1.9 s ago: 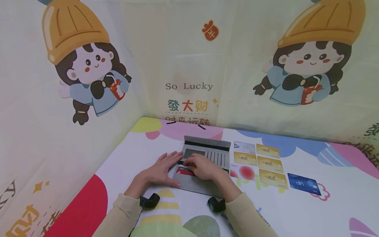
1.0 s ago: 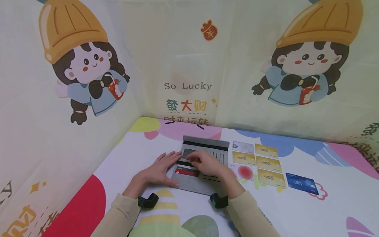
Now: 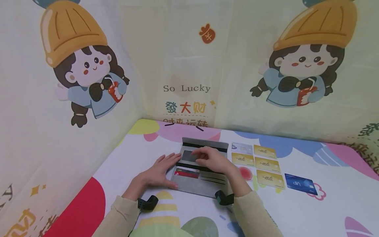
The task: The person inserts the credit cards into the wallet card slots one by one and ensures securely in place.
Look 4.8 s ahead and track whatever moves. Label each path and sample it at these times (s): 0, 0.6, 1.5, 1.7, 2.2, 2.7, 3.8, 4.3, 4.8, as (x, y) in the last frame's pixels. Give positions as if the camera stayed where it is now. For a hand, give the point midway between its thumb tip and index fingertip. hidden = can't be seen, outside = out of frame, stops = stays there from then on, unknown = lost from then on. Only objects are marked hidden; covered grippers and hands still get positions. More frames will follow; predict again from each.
right hand: (194, 159) (202, 156) (224, 160) (227, 162) (233, 165) (236, 168) (237, 175) stops

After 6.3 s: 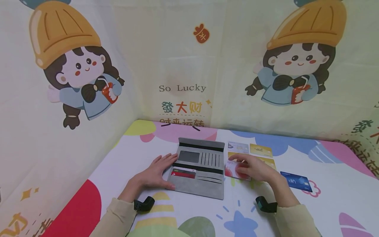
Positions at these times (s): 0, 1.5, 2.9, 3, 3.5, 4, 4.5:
white card with red-pink flower pattern: (237, 170) (228, 169) (213, 173) (212, 173) (211, 174) stops
right hand: (234, 166) (223, 165) (208, 168) (208, 169) (206, 170) stops

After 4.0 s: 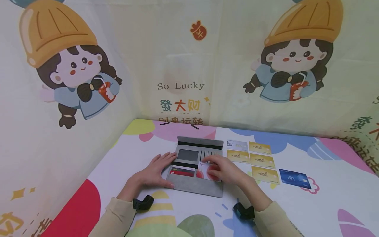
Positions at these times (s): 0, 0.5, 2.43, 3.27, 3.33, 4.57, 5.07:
right hand: (204, 168) (203, 170) (204, 174) (204, 176) stops

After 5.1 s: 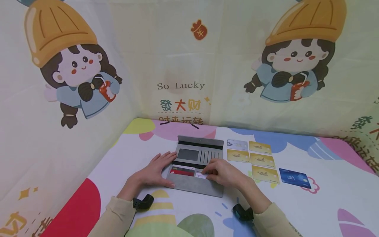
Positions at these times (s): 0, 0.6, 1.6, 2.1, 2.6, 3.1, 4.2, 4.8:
right hand: (204, 179) (203, 179) (202, 179) (202, 180) (210, 172) (229, 163) (257, 167) (262, 168)

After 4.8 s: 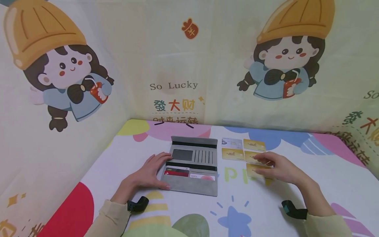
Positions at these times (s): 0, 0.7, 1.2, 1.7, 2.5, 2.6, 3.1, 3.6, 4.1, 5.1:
gold card: (259, 171) (259, 171) (260, 172) (259, 172) (260, 172) (259, 172) (260, 171) (260, 171) (259, 171) (247, 168)
right hand: (256, 166) (257, 170) (257, 173) (258, 174) (257, 173) (257, 172) (256, 169) (257, 168) (256, 167) (243, 163)

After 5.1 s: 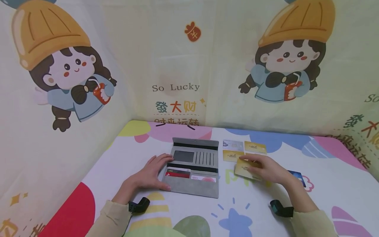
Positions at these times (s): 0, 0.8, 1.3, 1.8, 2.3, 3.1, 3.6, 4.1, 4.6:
gold card: (248, 169) (237, 165) (229, 162) (219, 161) (212, 163) (207, 167) (205, 168) stops
right hand: (244, 165) (233, 160) (225, 158) (214, 159) (207, 160) (201, 164) (200, 164) (199, 167) (200, 168)

